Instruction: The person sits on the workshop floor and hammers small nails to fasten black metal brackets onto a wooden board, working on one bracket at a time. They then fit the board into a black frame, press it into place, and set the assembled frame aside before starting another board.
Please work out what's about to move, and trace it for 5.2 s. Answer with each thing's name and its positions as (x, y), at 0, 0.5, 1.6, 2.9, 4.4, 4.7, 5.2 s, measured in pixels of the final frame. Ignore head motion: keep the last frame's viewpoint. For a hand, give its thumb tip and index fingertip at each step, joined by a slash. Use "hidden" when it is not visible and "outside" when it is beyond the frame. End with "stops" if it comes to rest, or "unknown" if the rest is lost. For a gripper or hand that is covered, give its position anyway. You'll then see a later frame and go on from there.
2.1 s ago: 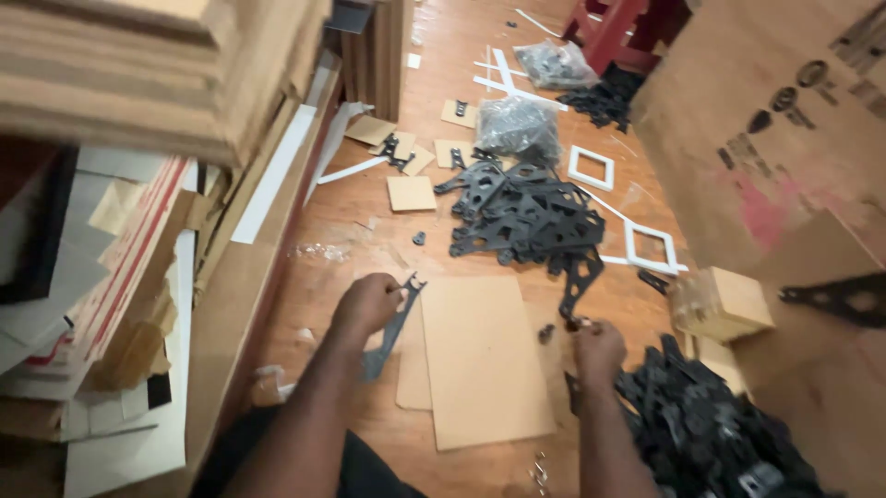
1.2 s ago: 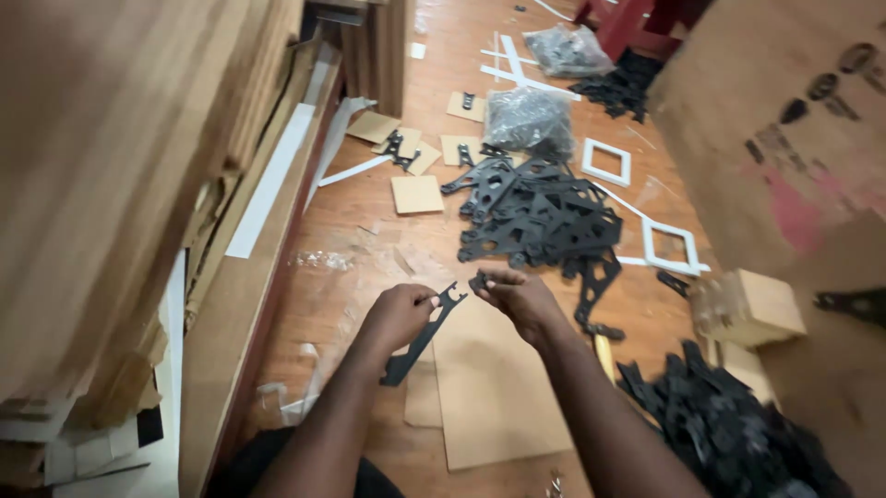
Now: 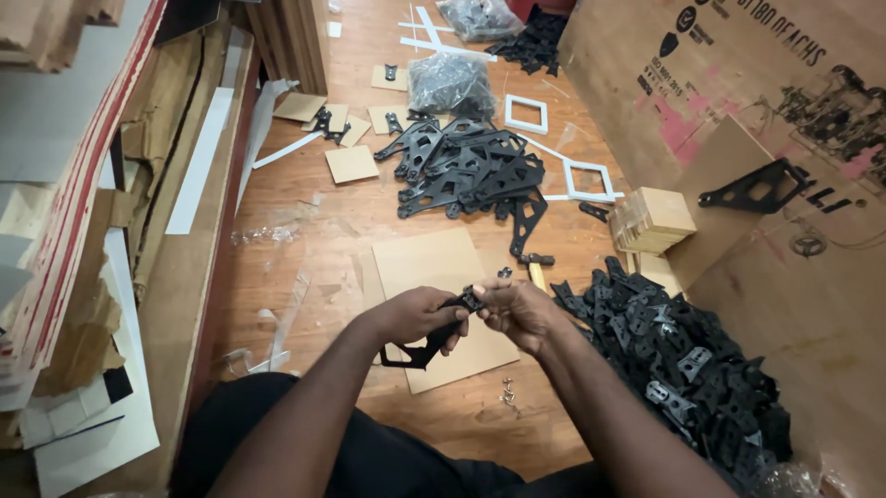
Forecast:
black triangular bracket with cutouts: (429, 339) (426, 328) (437, 353) (447, 346) stops
small black hinge clip: (472, 296) (465, 290) (457, 305) (449, 296) stops
left hand: (467, 310)/(461, 331) (459, 304)/(452, 324) (439, 344)/(433, 335) (439, 357)/(425, 330) (429, 358)/(419, 340) stops
right hand: (480, 287)/(479, 291) (472, 290)/(468, 286) (503, 351)/(512, 352) (512, 336)/(511, 331) (468, 336)/(465, 340) (459, 342)/(466, 342) (458, 346)/(464, 348)

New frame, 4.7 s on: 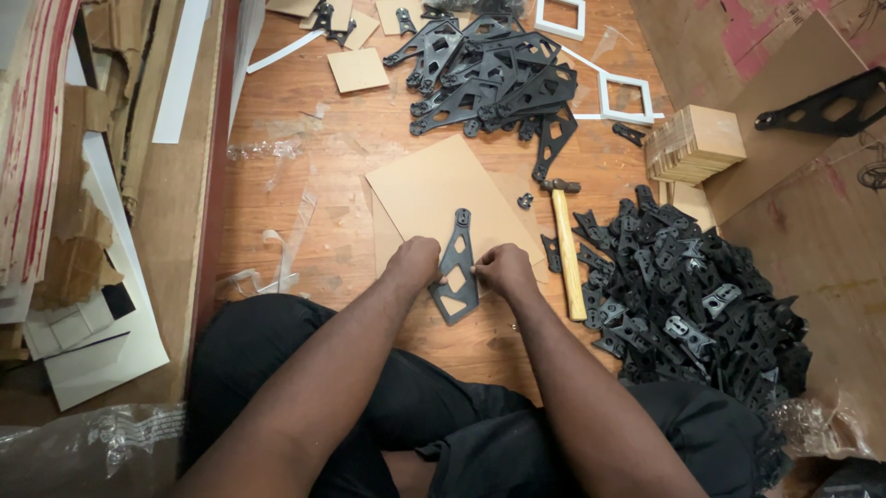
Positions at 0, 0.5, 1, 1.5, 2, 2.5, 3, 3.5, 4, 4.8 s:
black triangular bracket with cutouts: (455, 268) (456, 269) (457, 269) (456, 268) (455, 254) (454, 245) (452, 241) (452, 238) (453, 239) (459, 247)
wooden-handled hammer: (566, 249) (566, 249) (566, 249) (566, 249) (566, 249) (566, 249) (566, 249) (566, 249) (555, 207) (490, 230)
left hand: (443, 284)/(430, 265) (443, 282)/(431, 264) (443, 284)/(429, 266) (442, 282)/(430, 265) (447, 274)/(452, 271) (454, 275)/(450, 271) (452, 278)/(450, 274) (457, 281)/(449, 272) (459, 286)/(452, 274) (462, 285)/(455, 260)
right hand: (474, 269)/(481, 269) (472, 273)/(479, 274) (473, 272)/(480, 276) (471, 272)/(480, 275) (469, 265)/(474, 267) (470, 211)/(469, 208) (457, 206)/(458, 207) (456, 203)/(464, 207) (536, 230)/(569, 228) (488, 257)/(498, 266)

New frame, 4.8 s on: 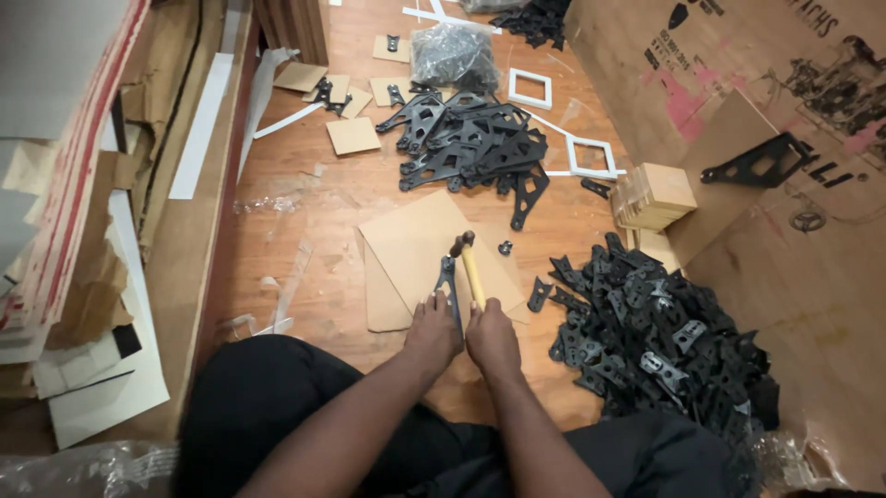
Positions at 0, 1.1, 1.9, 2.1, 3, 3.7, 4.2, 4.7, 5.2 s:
wooden-handled hammer: (472, 275) (463, 257) (472, 264) (503, 269) (485, 240) (485, 240) (485, 240) (491, 246) (461, 267)
left hand: (451, 329)/(444, 306) (450, 329)/(443, 306) (437, 338)/(445, 298) (443, 320)/(445, 309) (436, 325)/(435, 317) (443, 322)/(440, 319) (447, 327)/(441, 317) (446, 326)/(442, 322) (455, 337)/(446, 331)
right hand: (473, 301)/(484, 310) (465, 289)/(478, 294) (473, 294)/(487, 298) (506, 298)/(518, 289) (461, 263)/(464, 269) (448, 261)/(450, 266) (450, 257)/(463, 263) (505, 275)/(515, 280) (478, 292)/(482, 304)

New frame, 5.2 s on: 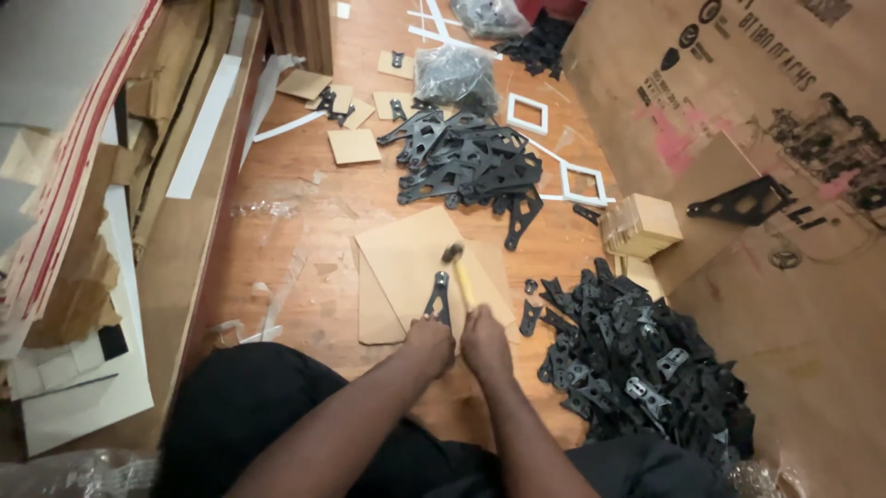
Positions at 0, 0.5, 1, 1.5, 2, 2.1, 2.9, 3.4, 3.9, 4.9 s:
black triangular bracket with cutouts: (439, 310) (435, 311) (437, 313) (427, 326) (427, 326) (427, 325) (429, 315) (504, 261) (452, 351) (452, 351)
small black hinge clip: (442, 279) (439, 281) (440, 278) (436, 276) (436, 276) (436, 276) (435, 274) (488, 203) hidden hidden
tan wooden backing board: (435, 284) (435, 284) (435, 284) (435, 284) (431, 282) (430, 282) (431, 279) (499, 203) (420, 277) (420, 274)
wooden-handled hammer: (462, 281) (475, 266) (507, 282) (533, 327) (533, 327) (533, 327) (533, 327) (531, 310) (529, 294) (466, 253)
left hand: (446, 351)/(438, 344) (442, 352)/(437, 343) (434, 346)/(434, 337) (375, 313)/(373, 290) (376, 311)/(375, 291) (375, 312)/(374, 291) (378, 308)/(373, 288) (369, 308)/(369, 292) (411, 313)/(412, 288) (405, 317)/(409, 299)
right hand: (473, 307)/(476, 318) (476, 293)/(477, 305) (506, 307)/(516, 314) (468, 321)/(493, 304) (495, 317)/(485, 312) (461, 322)/(462, 323) (457, 318)/(455, 325) (530, 264)/(534, 270) (525, 326)/(530, 322) (462, 295)/(469, 300)

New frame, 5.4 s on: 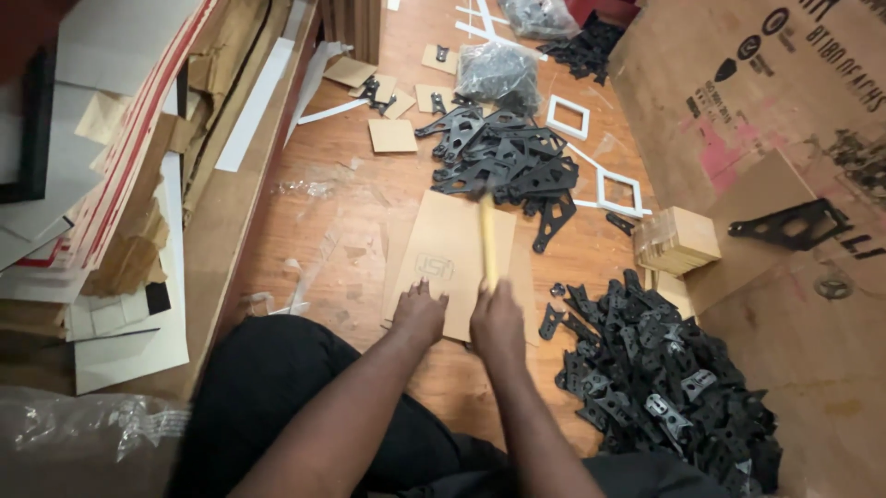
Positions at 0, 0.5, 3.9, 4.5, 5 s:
black triangular bracket with cutouts: hidden hidden (553, 294) (637, 343) (620, 360)
small black hinge clip: hidden hidden (541, 223) (636, 239) (563, 271)
tan wooden backing board: (457, 270) (457, 271) (557, 238) (641, 252) (560, 289)
wooden-handled hammer: (489, 243) (481, 250) hidden (582, 451) (582, 451)
black rectangular picture frame: (30, 138) (30, 138) hidden (169, 174) (545, 336)
left hand: (436, 310)/(442, 294) (437, 312)/(442, 295) (62, 177)/(35, 170) (144, 262)/(146, 244) (399, 299)/(414, 301)
right hand: (484, 284)/(490, 292) (470, 290)/(479, 301) (623, 321)/(607, 315) (722, 354)/(692, 338) (692, 334)/(671, 320)

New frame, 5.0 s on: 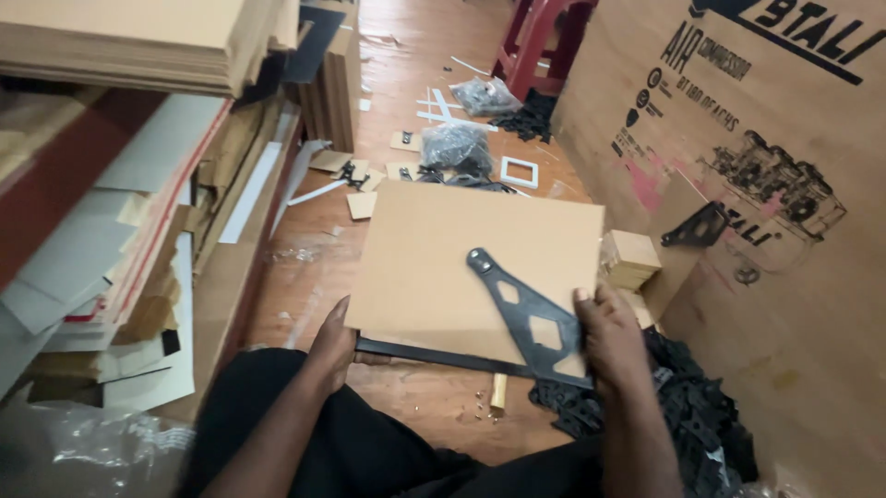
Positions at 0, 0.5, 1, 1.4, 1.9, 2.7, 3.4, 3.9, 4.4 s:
black triangular bracket with cutouts: (532, 321) (533, 334) (530, 341) (525, 333) (519, 334) (525, 338) (524, 345) (506, 345) (493, 311)
small black hinge clip: (480, 260) (490, 279) (485, 287) (483, 281) (478, 282) (478, 281) (480, 288) (472, 292) (459, 271)
tan wooden backing board: (479, 274) (484, 292) (480, 298) (481, 290) (473, 294) (474, 291) (475, 301) (473, 309) (465, 285)
right hand: (576, 290)/(565, 284) (571, 308)/(560, 309) (569, 316)/(558, 315) (567, 309)/(560, 305) (558, 312)/(563, 304) (578, 299)/(569, 308) (574, 298)/(565, 300) (554, 311)/(549, 305) (553, 316)/(536, 294)

